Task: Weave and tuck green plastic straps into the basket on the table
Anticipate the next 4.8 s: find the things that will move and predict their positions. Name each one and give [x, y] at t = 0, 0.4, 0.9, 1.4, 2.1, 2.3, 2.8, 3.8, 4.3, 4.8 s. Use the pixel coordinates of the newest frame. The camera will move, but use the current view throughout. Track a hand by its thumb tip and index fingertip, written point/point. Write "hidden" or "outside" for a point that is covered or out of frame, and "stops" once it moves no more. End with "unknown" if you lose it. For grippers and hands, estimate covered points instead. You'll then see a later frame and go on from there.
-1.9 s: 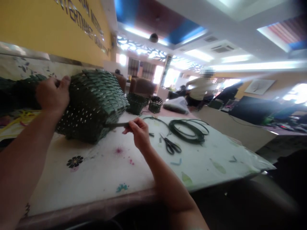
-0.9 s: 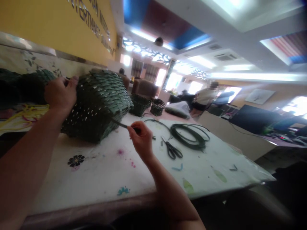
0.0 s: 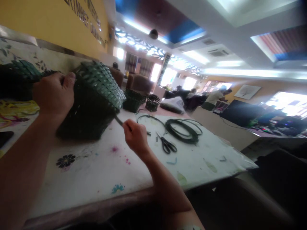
large green woven basket: [90, 101] [91, 101] [93, 101] [96, 101] [94, 105] [94, 105] [92, 106] stops
green plastic strap: [119, 121] [121, 119] [121, 122] [117, 120] [119, 117] [119, 117] [114, 117] [119, 116] [119, 116] [114, 119]
right hand: [125, 124]/[126, 131] [126, 122]/[126, 127] [120, 125]/[120, 118] [111, 124]/[114, 119] [116, 120]/[118, 119] [116, 120]/[119, 119] [112, 118]/[119, 120] [117, 118]/[122, 123] [117, 116]/[123, 122] [114, 118]/[120, 124]

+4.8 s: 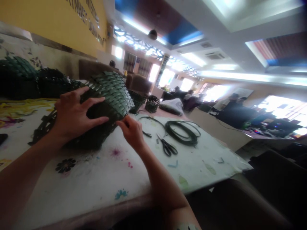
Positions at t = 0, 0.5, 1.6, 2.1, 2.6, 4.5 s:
large green woven basket: [96, 110] [98, 110] [101, 110] [103, 108] [94, 104] [106, 108]
green plastic strap: [118, 122] [127, 120] [128, 122] [126, 121] [114, 131] hidden
left hand: [107, 116]/[101, 98] [106, 116]/[100, 99] [107, 117]/[102, 98] [106, 115]/[101, 94] [85, 117]/[75, 95] [71, 117]/[69, 125]
right hand: [117, 121]/[123, 127] [125, 118]/[131, 122] [128, 121]/[129, 124] [127, 118]/[130, 112] [126, 100]/[130, 93] [132, 95]/[144, 91]

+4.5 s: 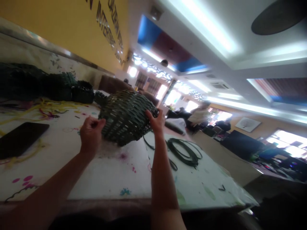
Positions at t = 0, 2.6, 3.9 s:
large green woven basket: [127, 117] [141, 119] [140, 118]
left hand: [103, 120]/[100, 125] [121, 116]/[119, 121] [122, 117]/[119, 119]
right hand: [147, 111]/[155, 109] [162, 122]/[165, 124] [159, 123]/[163, 123]

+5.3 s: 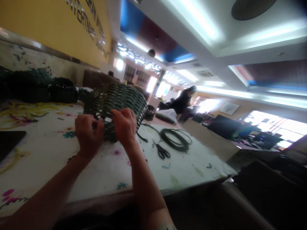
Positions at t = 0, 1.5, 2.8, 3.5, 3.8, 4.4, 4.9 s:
large green woven basket: [118, 109] [121, 110] [124, 110] [127, 112] [125, 111] [124, 111] [121, 109]
left hand: [102, 120]/[97, 126] [110, 125]/[105, 130] [115, 125]/[109, 129] [114, 128]/[110, 131] [119, 130]/[114, 132] [112, 127]/[107, 133] [110, 125]/[104, 132]
right hand: [114, 116]/[110, 110] [121, 119]/[118, 119] [120, 124]/[119, 119] [123, 126]/[122, 123] [126, 125]/[124, 123] [121, 126]/[119, 123] [124, 117]/[121, 116]

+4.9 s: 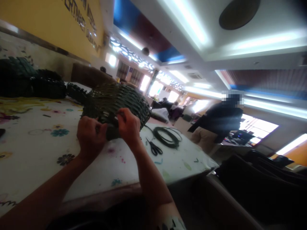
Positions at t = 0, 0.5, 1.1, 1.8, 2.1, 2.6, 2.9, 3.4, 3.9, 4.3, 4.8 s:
large green woven basket: [117, 107] [113, 107] [103, 106] [104, 109] [107, 110] [120, 113] [129, 116] [139, 121] [139, 123] [130, 119] [131, 118]
left hand: [105, 123]/[99, 130] [111, 125]/[103, 128] [111, 127]/[104, 130] [94, 125]/[88, 131] [87, 123]/[82, 128] [95, 124]/[91, 127] [111, 122]/[107, 123] [121, 119]/[117, 120] [122, 120]/[118, 122] [123, 126]/[118, 127] [122, 129]/[118, 127]
right hand: [119, 115]/[117, 114] [120, 114]/[117, 111] [120, 118]/[115, 111] [124, 94]/[128, 85] [123, 92]/[130, 95] [144, 105]/[150, 116] [155, 115]/[157, 125] [155, 122]/[162, 117] [135, 123]/[146, 109] [130, 129]/[140, 116] [130, 129]/[137, 117]

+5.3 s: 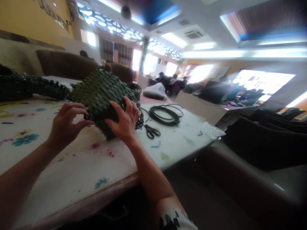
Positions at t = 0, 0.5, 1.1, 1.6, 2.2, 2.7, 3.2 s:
left hand: [95, 122]/[87, 115] [92, 126]/[86, 106] [94, 127]/[89, 110] [93, 125]/[91, 108] [87, 119]/[82, 106] [88, 121]/[80, 118] [87, 122]/[79, 119]
right hand: [107, 118]/[111, 103] [125, 107]/[137, 98] [127, 109]/[134, 104] [129, 109]/[134, 105] [125, 109]/[132, 106] [122, 113]/[128, 114] [121, 114]/[126, 113]

